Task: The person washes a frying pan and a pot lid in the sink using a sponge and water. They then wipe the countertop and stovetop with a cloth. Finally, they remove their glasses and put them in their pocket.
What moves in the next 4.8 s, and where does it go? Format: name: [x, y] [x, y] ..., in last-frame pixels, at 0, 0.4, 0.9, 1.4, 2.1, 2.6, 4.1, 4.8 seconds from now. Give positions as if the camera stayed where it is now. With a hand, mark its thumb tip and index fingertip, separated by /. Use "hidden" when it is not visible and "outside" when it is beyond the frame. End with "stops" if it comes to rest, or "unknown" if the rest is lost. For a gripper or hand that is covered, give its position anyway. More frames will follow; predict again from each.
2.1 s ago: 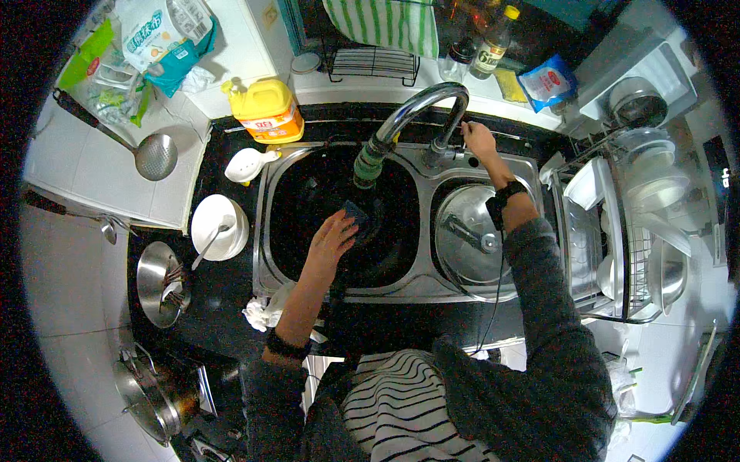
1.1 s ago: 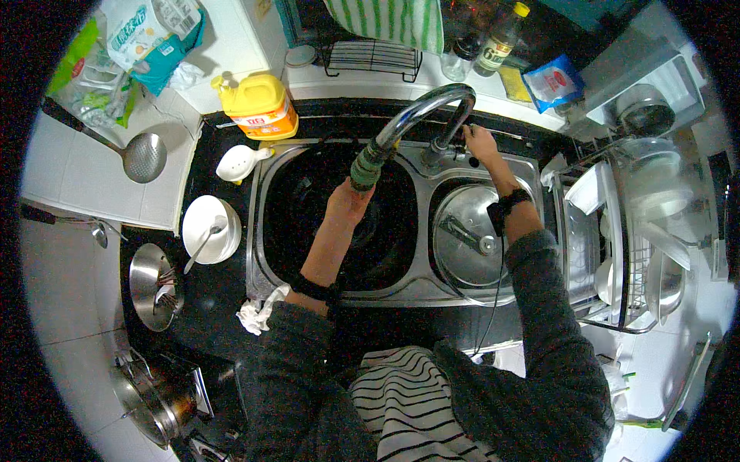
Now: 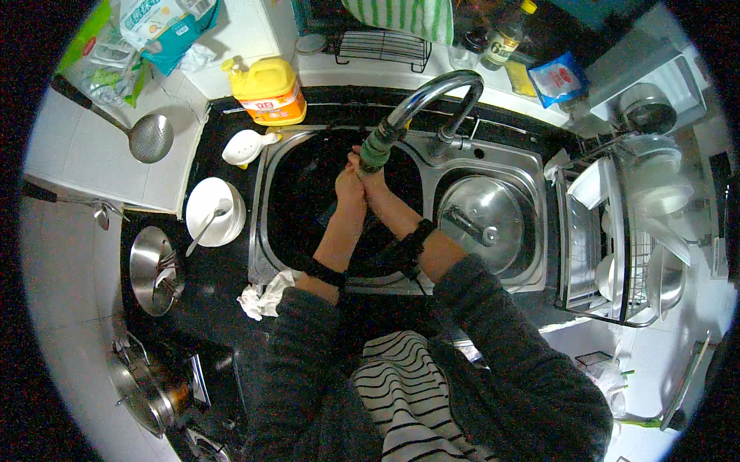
blue sponge: [358, 201] [358, 201] [337, 204] [309, 210] [293, 190] [321, 239] [348, 215] [343, 206]
left hand: [350, 166]/[356, 162] [363, 162]/[361, 167] [334, 281]/[317, 278] [355, 321]/[334, 305] stops
right hand: [357, 151]/[356, 144] [362, 181]/[364, 171] [345, 230]/[334, 211] [320, 230]/[312, 216] [301, 206]/[295, 188] [324, 247]/[322, 238] [477, 139]/[477, 134] [359, 224]/[348, 205]

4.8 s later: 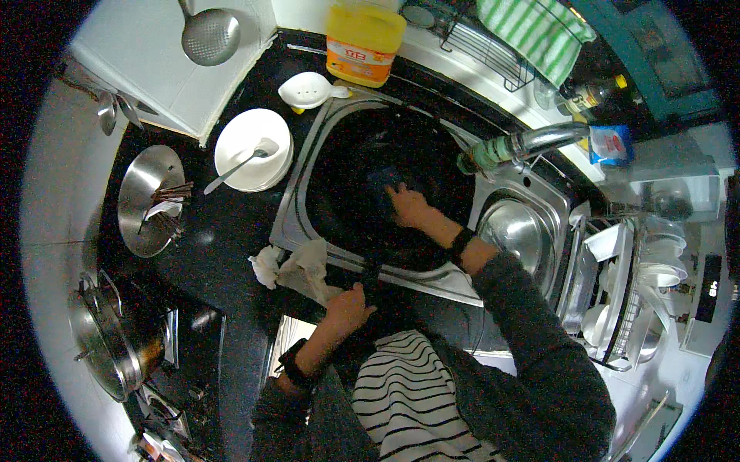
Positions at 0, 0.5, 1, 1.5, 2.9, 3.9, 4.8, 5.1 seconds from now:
blue sponge: [385, 187] [388, 111] [327, 170] [376, 189] [419, 217] [376, 231] [346, 188] [407, 165]
right hand: [392, 211]/[385, 187] [384, 120]/[393, 102] [349, 181]/[327, 176] [392, 208]/[373, 194] [431, 221]/[431, 218] [390, 238]/[393, 229] [359, 200]/[356, 184] [417, 167]/[410, 154]

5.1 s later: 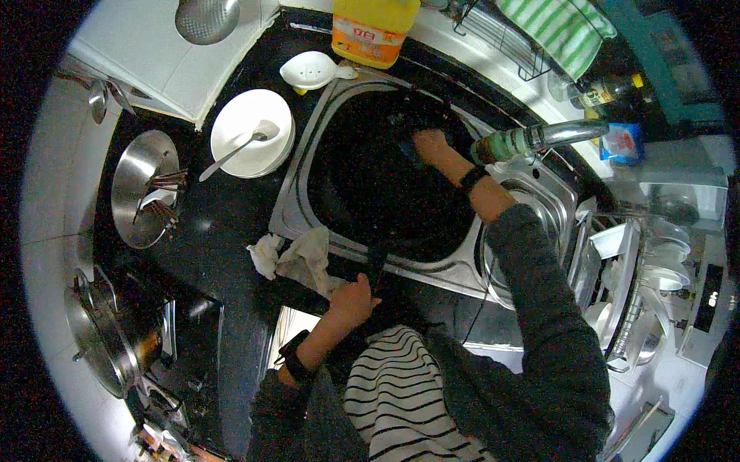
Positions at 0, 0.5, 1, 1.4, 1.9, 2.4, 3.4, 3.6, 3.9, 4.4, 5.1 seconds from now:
black frying pan: [395, 173] [396, 174] [397, 174] [396, 174] [397, 168] [405, 159] [387, 135] [388, 137] [393, 142] [394, 167] [403, 173]
blue sponge: [413, 150] [343, 162] [404, 202] [382, 145] [397, 211] [418, 190] [418, 208] [414, 208] [424, 175] [405, 173] [405, 173]
chrome faucet lever: hidden hidden hidden hidden [547, 153] [547, 153] [547, 153] [547, 153] [547, 153] [544, 148] [532, 143]
left hand: [377, 302]/[359, 273] [378, 301]/[359, 276] [378, 302]/[359, 275] [377, 300]/[356, 273] [375, 289]/[367, 280] [365, 271]/[361, 283] [357, 277]/[347, 257] [359, 277]/[350, 257] [367, 281]/[361, 282] [363, 273]/[359, 283] [411, 232]/[405, 215]
right hand: [423, 152]/[416, 138] [356, 165]/[356, 150] [405, 202]/[418, 200] [389, 152]/[392, 126] [408, 217]/[408, 210] [437, 195]/[426, 181] [432, 192]/[424, 208] [419, 204]/[423, 214] [423, 179]/[423, 170] [545, 139]/[549, 140] [537, 129]/[533, 141]

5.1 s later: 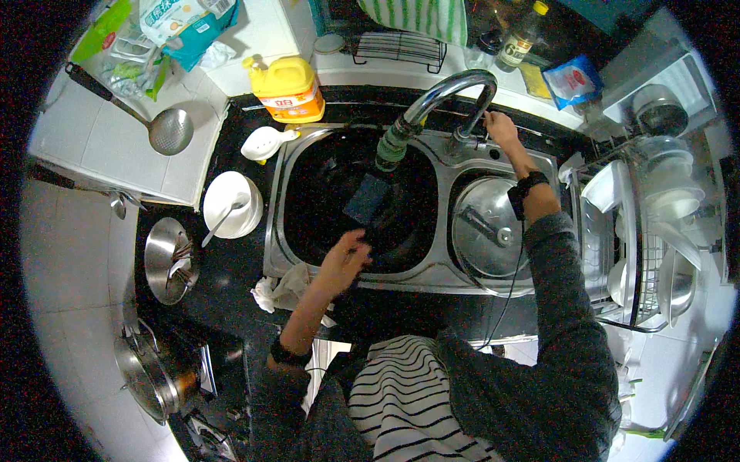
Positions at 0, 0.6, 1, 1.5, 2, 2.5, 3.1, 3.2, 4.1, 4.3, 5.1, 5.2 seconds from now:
blue sponge: [367, 199] [367, 199] [367, 199] [367, 199] [367, 199] [367, 199] [367, 199] [367, 199] [376, 151] [410, 201] [387, 231] [390, 235]
left hand: [365, 248]/[363, 235] [373, 166]/[380, 162] [351, 160]/[372, 154] [389, 147]/[399, 147] [369, 181]/[374, 178] [351, 236]/[339, 229] [360, 312]/[341, 298] [363, 313]/[343, 300] [371, 315]/[353, 302] [370, 315]/[353, 301] [345, 299]/[351, 300] [337, 290]/[340, 300]
right hand: [484, 111]/[487, 124] [476, 137]/[480, 142] [354, 165]/[358, 151] [394, 146]/[380, 150] [362, 173]/[361, 166] [467, 150]/[467, 147] [486, 129]/[492, 116] [482, 148]/[488, 132] [383, 167]/[372, 153] [415, 207]/[415, 199] [395, 234]/[387, 225] [390, 231]/[382, 223]

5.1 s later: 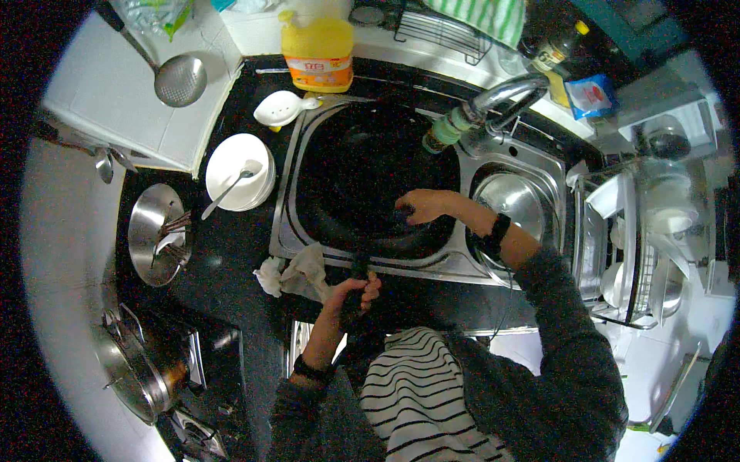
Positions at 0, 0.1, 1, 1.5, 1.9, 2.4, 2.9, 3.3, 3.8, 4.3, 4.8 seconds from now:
black frying pan: [377, 173] [379, 174] [345, 153] [349, 150] [376, 176] stops
blue sponge: [404, 215] [409, 220] [419, 210] [401, 219] [527, 127] [515, 117] [512, 147] [412, 168] [367, 176] [319, 187] [301, 137]
left hand: [366, 284]/[371, 285] [359, 275]/[362, 285] [345, 280]/[337, 264] [348, 279]/[342, 270] [353, 272]/[348, 288] [372, 278]/[366, 288] [371, 295]/[353, 272] [405, 150]/[390, 146] [402, 144]/[397, 137] [316, 171]/[320, 189] [317, 136]/[301, 134]
right hand: [411, 219]/[401, 209] [409, 215]/[399, 206] [416, 186]/[411, 203] [395, 220]/[392, 218] [515, 122]/[518, 123] [510, 112]/[513, 116] [496, 145]/[503, 141] [417, 142]/[403, 139] [397, 141]/[391, 142] [389, 172]/[382, 170] [384, 163]/[378, 167]

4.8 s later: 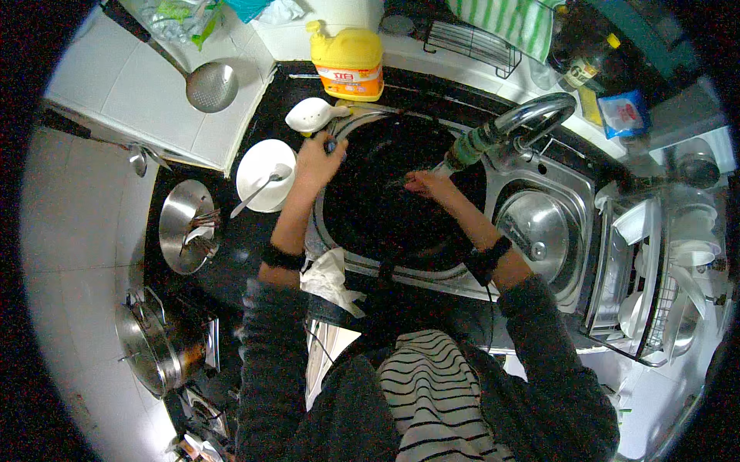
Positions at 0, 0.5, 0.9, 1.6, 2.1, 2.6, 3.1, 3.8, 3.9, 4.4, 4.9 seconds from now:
black frying pan: [404, 192] [404, 192] [404, 192] [405, 197] [417, 194] [383, 207] [382, 170] [367, 175] [376, 175] [410, 182] [426, 189]
blue sponge: [330, 144] [327, 107] [319, 114] stops
left hand: [345, 145]/[331, 141] [353, 131]/[331, 103] [383, 290]/[364, 278] [414, 286]/[410, 295] [412, 322]/[408, 327] [371, 333]/[370, 323] [372, 318]/[355, 294] [352, 328]/[335, 310] [365, 323]/[348, 301] [400, 308]/[393, 286] [407, 304]/[403, 281]
right hand: [412, 174]/[407, 176] [509, 187]/[504, 181] [553, 135]/[555, 131] [411, 250]/[388, 264] [405, 258]/[398, 264] [354, 295]/[350, 304] [352, 277]/[351, 289] [332, 284]/[328, 297] [341, 282]/[344, 300] [380, 263]/[385, 273] [391, 261]/[398, 265]

